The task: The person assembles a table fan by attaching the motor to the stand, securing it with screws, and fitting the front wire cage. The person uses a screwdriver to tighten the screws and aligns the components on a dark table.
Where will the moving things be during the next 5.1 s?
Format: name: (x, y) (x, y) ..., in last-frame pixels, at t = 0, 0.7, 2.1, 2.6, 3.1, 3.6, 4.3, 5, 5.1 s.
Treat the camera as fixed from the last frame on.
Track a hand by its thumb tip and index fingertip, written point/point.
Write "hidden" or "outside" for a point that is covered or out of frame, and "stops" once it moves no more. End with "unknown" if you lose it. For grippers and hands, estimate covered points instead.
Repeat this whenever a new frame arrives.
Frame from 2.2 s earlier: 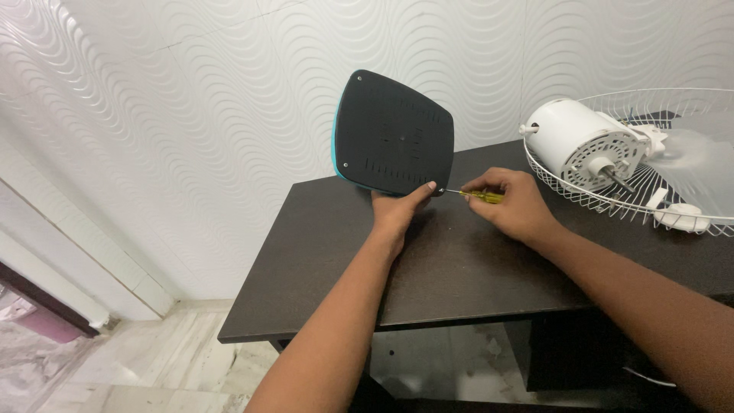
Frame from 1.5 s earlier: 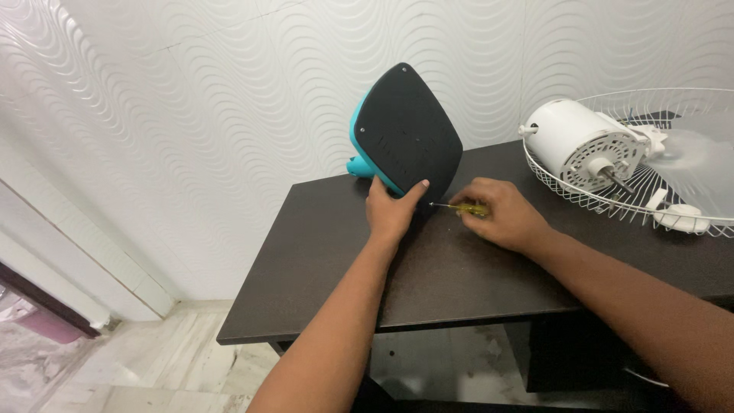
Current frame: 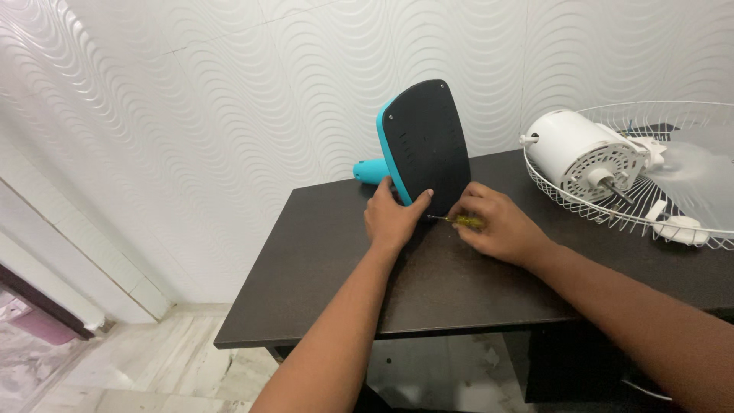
teal fan stand with black underside: (417, 149) (413, 148) (407, 150) (407, 150) (406, 150) (408, 152) (405, 152) (403, 154) (399, 153)
right hand: (455, 229)/(453, 217) (454, 227)/(448, 216) (457, 227)/(459, 214) (454, 227)/(459, 217) (453, 226)/(457, 218) (455, 237)/(461, 222) (446, 225)/(448, 220) (447, 226)/(455, 223) (457, 234)/(465, 228)

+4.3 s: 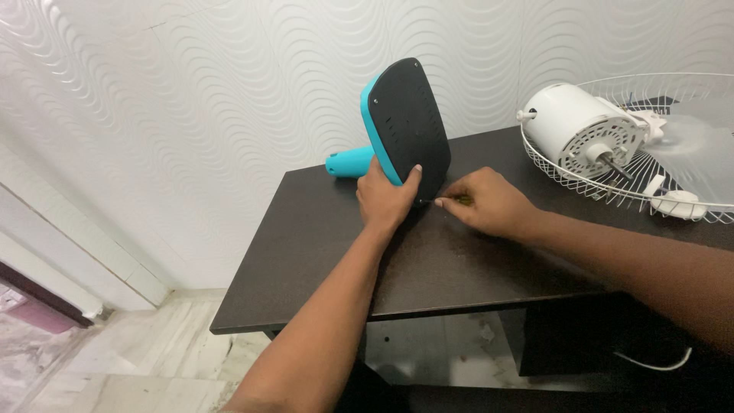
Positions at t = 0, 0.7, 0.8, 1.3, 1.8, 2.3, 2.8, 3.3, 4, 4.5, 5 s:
teal fan stand with black underside: (399, 131) (396, 133) (393, 131) (388, 172) (406, 178) (406, 172) (384, 164) (399, 160) (410, 155) stops
yellow-handled screwdriver: (454, 198) (453, 198) (468, 207) (499, 198) (510, 191) (507, 176) (505, 175) (487, 201) (490, 217) stops
left hand: (417, 168)/(394, 157) (421, 167)/(392, 160) (414, 171)/(383, 166) (365, 214)/(368, 181) (358, 220)/(371, 189) (403, 146)/(361, 138) (360, 147)/(379, 131) (349, 163)/(363, 176) (439, 201)/(411, 172) (437, 200)/(413, 172) (435, 201)/(406, 170)
right hand: (442, 204)/(443, 199) (442, 205)/(450, 203) (452, 213)/(461, 207) (501, 205)/(500, 194) (501, 204)/(504, 184) (503, 194)/(510, 163) (503, 192)/(504, 158) (488, 210)/(475, 196) (486, 229)/(474, 216) (482, 227)/(472, 216) (483, 226)/(468, 212)

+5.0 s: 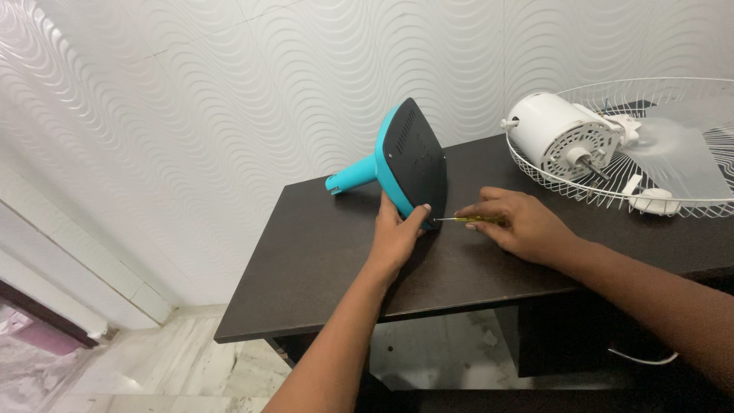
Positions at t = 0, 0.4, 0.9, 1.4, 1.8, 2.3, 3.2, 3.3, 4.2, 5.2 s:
teal fan stand with black underside: (401, 164) (405, 164) (408, 161) (408, 171) (406, 171) (406, 171) (376, 183) (390, 182) (403, 189) (405, 184)
yellow-handled screwdriver: (474, 218) (472, 215) (469, 187) (437, 135) (436, 139) (426, 145) (514, 204) (516, 208) stops
left hand: (426, 206)/(398, 178) (426, 207)/(403, 183) (428, 199)/(402, 180) (407, 163)/(374, 124) (405, 163)/(373, 124) (408, 168)/(371, 130) (405, 232)/(426, 189) (431, 239)/(441, 192) (411, 153)/(378, 134) (414, 154)/(384, 136)
right hand: (472, 228)/(457, 216) (464, 222)/(455, 216) (462, 197)/(455, 191) (426, 149)/(416, 138) (426, 153)/(416, 143) (414, 158)/(407, 148) (511, 219)/(509, 202) (512, 226)/(515, 206) (509, 225)/(513, 199) (594, 133)/(636, 90)

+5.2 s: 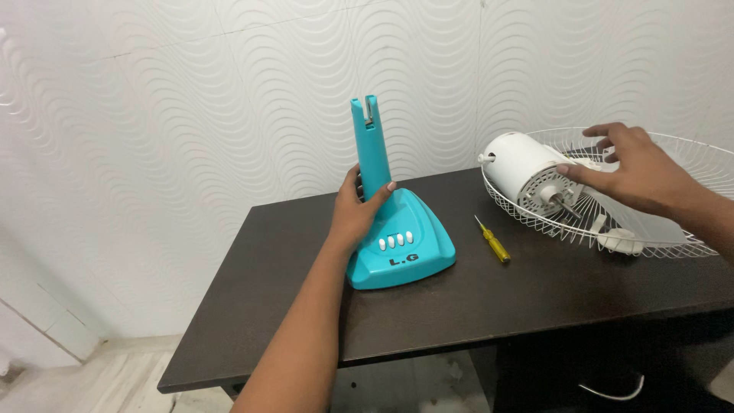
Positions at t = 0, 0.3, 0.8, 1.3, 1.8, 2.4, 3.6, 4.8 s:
teal fan stand with black underside: (393, 218) (301, 235) stops
white fan motor: (532, 174) (532, 174) (525, 170) (528, 173) (518, 178) (514, 178) (524, 181) (476, 169)
left hand: (395, 185)/(363, 164) (394, 184)/(362, 164) (393, 185)/(361, 166) (394, 185)/(361, 166) (392, 186)/(361, 163) (392, 187)/(359, 167) (493, 230)/(495, 199) (380, 246)/(375, 186)
right hand: (562, 175)/(595, 139) (540, 177)/(578, 140) (512, 181)/(547, 151) (533, 173)/(562, 132) (522, 168)/(554, 150) (503, 188)/(538, 150) (514, 190)/(543, 147) (514, 163)/(458, 170)

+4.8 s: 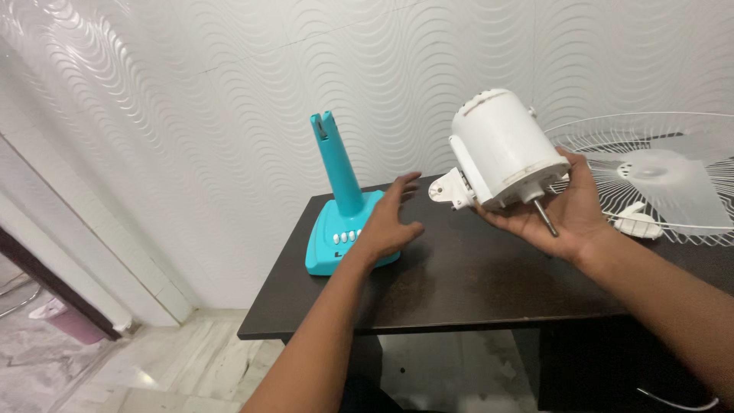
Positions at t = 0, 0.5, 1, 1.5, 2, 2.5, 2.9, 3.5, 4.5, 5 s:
white fan motor: (506, 149) (475, 177) (479, 178) (488, 177) (479, 183) (472, 186) (479, 179) (480, 182) (468, 190) (463, 196)
left hand: (421, 227)/(420, 172) (449, 228)/(433, 197) (447, 224)/(430, 192) (446, 219)/(424, 187) (445, 219)/(421, 195) (443, 219)/(412, 192) (433, 204)/(411, 190) (433, 214)/(428, 192) (442, 232)/(438, 225) (444, 242)/(435, 229)
right hand: (557, 149)/(502, 157) (521, 173)/(475, 186) (530, 164)/(491, 186) (530, 168)/(492, 178) (528, 166)/(485, 186) (510, 174)/(480, 187) (524, 167)/(487, 188) (524, 167)/(488, 189) (497, 182)/(494, 187) (493, 188)/(485, 195)

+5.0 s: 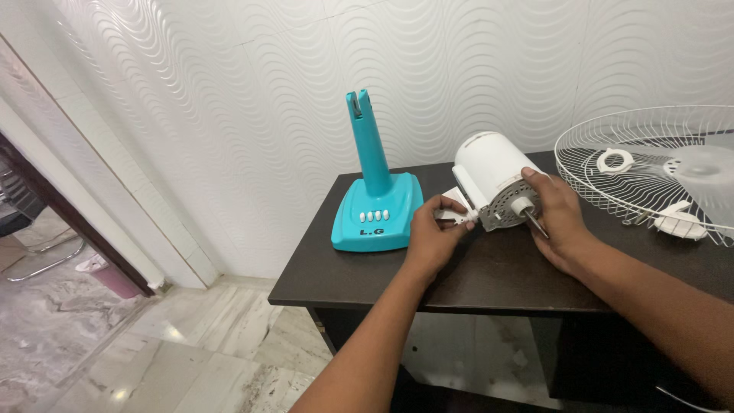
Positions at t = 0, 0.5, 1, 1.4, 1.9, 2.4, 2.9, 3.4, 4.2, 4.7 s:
teal fan stand with black underside: (376, 190) (376, 190) (376, 190) (376, 190) (376, 190) (382, 196) (530, 170) outside (542, 102) (510, 143)
white fan motor: (495, 180) (493, 185) (495, 188) (486, 189) (483, 182) (477, 175) (480, 181) (483, 188) (359, 205) (361, 200)
left hand: (472, 226)/(463, 212) (469, 226)/(460, 213) (470, 223)/(444, 187) (473, 232)/(443, 188) (375, 162)/(335, 127) (390, 165)/(363, 149) (538, 125)/(513, 72) (468, 230)/(531, 150) (381, 228)/(367, 161) (392, 216)/(355, 166)
right hand: (529, 173)/(519, 181) (528, 170)/(525, 168) (513, 182)/(538, 154) (485, 230)/(492, 164) (498, 216)/(489, 165) (488, 208)/(483, 155) (496, 78)/(514, 53) (645, 108)/(673, 27) (480, 177)/(439, 179) (457, 210)/(432, 209)

